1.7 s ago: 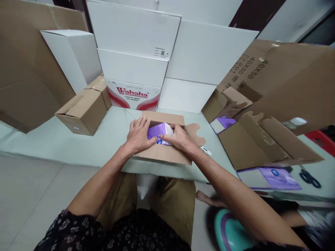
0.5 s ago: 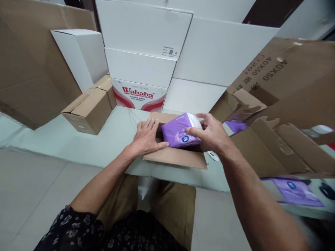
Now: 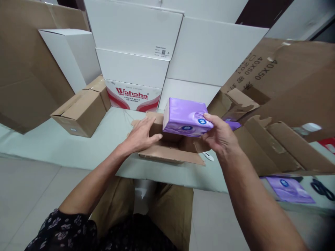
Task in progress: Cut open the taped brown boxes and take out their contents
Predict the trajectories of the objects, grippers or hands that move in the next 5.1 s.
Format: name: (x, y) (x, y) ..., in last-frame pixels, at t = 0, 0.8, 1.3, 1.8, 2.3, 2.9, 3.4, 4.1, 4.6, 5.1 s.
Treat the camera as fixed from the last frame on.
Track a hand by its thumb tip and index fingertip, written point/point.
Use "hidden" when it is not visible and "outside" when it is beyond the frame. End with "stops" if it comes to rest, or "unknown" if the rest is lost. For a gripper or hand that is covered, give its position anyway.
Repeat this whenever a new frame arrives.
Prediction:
purple tissue pack: (187, 117) (174, 105) (179, 103) (182, 103) (182, 100) (182, 98) (182, 97) (181, 97) (179, 98) (180, 101)
left hand: (161, 135)/(157, 119) (162, 98)/(161, 100) (169, 92)/(167, 99) (170, 91)/(169, 100) (170, 87)/(169, 96) (169, 85)/(169, 93) (168, 86)/(168, 93) (167, 87)/(166, 93) (166, 87)/(165, 94) (166, 90)/(166, 97)
right hand: (201, 113)/(200, 116) (190, 109)/(186, 101) (187, 111)/(188, 99) (190, 111)/(190, 100) (191, 107)/(190, 99) (191, 106)/(190, 98) (189, 108)/(189, 99) (187, 110)/(189, 98) (186, 111)/(189, 99) (188, 113)/(189, 101)

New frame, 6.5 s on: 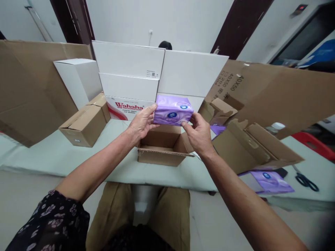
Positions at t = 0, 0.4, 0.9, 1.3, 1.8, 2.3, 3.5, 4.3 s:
purple tissue pack: (173, 110) (175, 116) (208, 120) (243, 177) (224, 185) (211, 180) (202, 184) (176, 183)
purple and white tissue pack: (217, 130) (217, 130) (217, 130) (217, 130) (217, 130) (217, 130) hidden (210, 124)
left hand: (159, 102)/(157, 109) (162, 107)/(158, 113) (193, 115)/(184, 113) (230, 184)/(208, 159) (216, 191)/(199, 170) (202, 186)/(189, 168) (185, 181)/(182, 170) (162, 187)/(161, 173)
right hand: (181, 121)/(183, 111) (184, 128)/(186, 117) (216, 139)/(223, 123) (287, 197)/(270, 186) (245, 194)/(237, 187) (234, 188)/(225, 182) unknown

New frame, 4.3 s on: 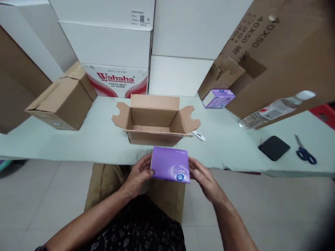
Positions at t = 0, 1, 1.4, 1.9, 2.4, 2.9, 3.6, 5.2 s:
purple tissue pack: (170, 165) (137, 159) (149, 158) (158, 156) (165, 154) (171, 150) (181, 139) hidden
open brown box with notched flaps: (155, 121) (161, 117) (251, 121) (242, 109) stops
left hand: (154, 170)/(155, 154) (122, 164)/(124, 152) (134, 161)/(136, 149) (142, 160)/(144, 149) (150, 158)/(150, 147) (157, 155)/(153, 141) (168, 145)/(160, 134) (130, 147)/(130, 142)
right hand: (192, 167)/(182, 156) (187, 137)/(185, 143) (254, 139)/(253, 144) (237, 121)/(237, 123) (222, 137)/(227, 131) (182, 153)/(181, 140) (194, 139)/(188, 130) unknown

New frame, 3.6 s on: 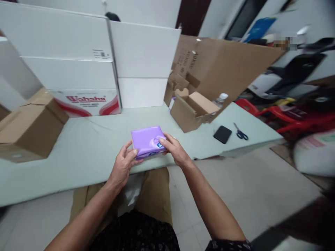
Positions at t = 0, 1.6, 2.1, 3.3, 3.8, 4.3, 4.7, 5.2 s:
purple tissue pack: (149, 142) hidden (197, 131) stops
long taped brown box: (27, 130) (27, 130) (22, 130) (114, 148) (120, 138) (116, 139) (113, 138) (111, 139)
white utility knife: (162, 133) (162, 133) (162, 133) (147, 131) (148, 129) (139, 124) (114, 129) (111, 131)
left hand: (139, 148)/(134, 141) (107, 159)/(107, 155) (26, 131)/outside (90, 152)/(88, 141) (98, 140)/(93, 131) (100, 140)/(97, 126) (100, 143)/(95, 125) (100, 144)/(99, 127)

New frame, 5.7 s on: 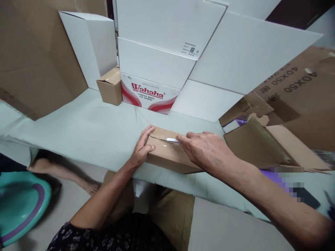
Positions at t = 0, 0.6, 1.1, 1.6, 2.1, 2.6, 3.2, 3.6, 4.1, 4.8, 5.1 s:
long taped brown box: (173, 151) (173, 150) (175, 146) (174, 145) (174, 144) (174, 142) (173, 142) (170, 146) (172, 146) (180, 147) (177, 146)
white utility knife: (171, 140) (212, 140) (205, 140) (224, 152) (186, 139) (176, 135) (174, 133) (169, 134) (171, 132) (180, 134) (176, 136)
left hand: (152, 147)/(155, 129) (152, 146)/(147, 129) (154, 140)/(149, 124) (155, 138)/(151, 121) (155, 138)/(155, 121) (155, 139)/(156, 121) (157, 134)/(159, 123) (156, 134)/(156, 124) (156, 136)/(155, 124) (159, 141)/(162, 127) (158, 141)/(160, 128)
right hand: (185, 143)/(181, 144) (213, 147)/(209, 151) (208, 145)/(205, 150) (226, 158)/(220, 162) (195, 144)/(190, 143) (182, 136)/(181, 138) (184, 133)/(184, 137) (184, 135)/(179, 138) (183, 134)/(177, 133) (191, 137)/(189, 140) (185, 137)/(185, 140)

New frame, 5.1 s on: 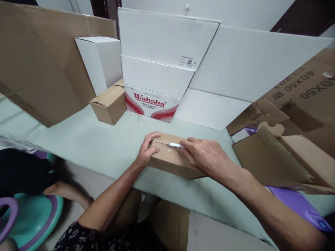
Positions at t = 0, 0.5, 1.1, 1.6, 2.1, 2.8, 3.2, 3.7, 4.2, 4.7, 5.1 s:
white utility knife: (175, 145) (173, 146) (188, 149) (195, 151) (209, 156) (236, 165) (232, 175) (229, 178) (263, 209) (263, 209) hidden
left hand: (156, 150)/(159, 136) (156, 150)/(159, 137) (155, 150)/(159, 137) (156, 150)/(158, 137) (156, 150)/(158, 137) (156, 149)/(158, 137) (155, 147)/(151, 131) (155, 156)/(153, 146) (155, 160)/(151, 159) (143, 166)/(151, 160) (159, 153)/(163, 145)
right hand: (183, 147)/(183, 150) (187, 149)/(184, 151) (201, 152)/(198, 157) (206, 155)/(204, 159) (215, 158)/(213, 162) (236, 167)/(232, 169) (231, 182)/(223, 179) (220, 175)/(219, 171) (210, 178)/(211, 177) (206, 192)/(203, 181) (204, 169)/(199, 166)

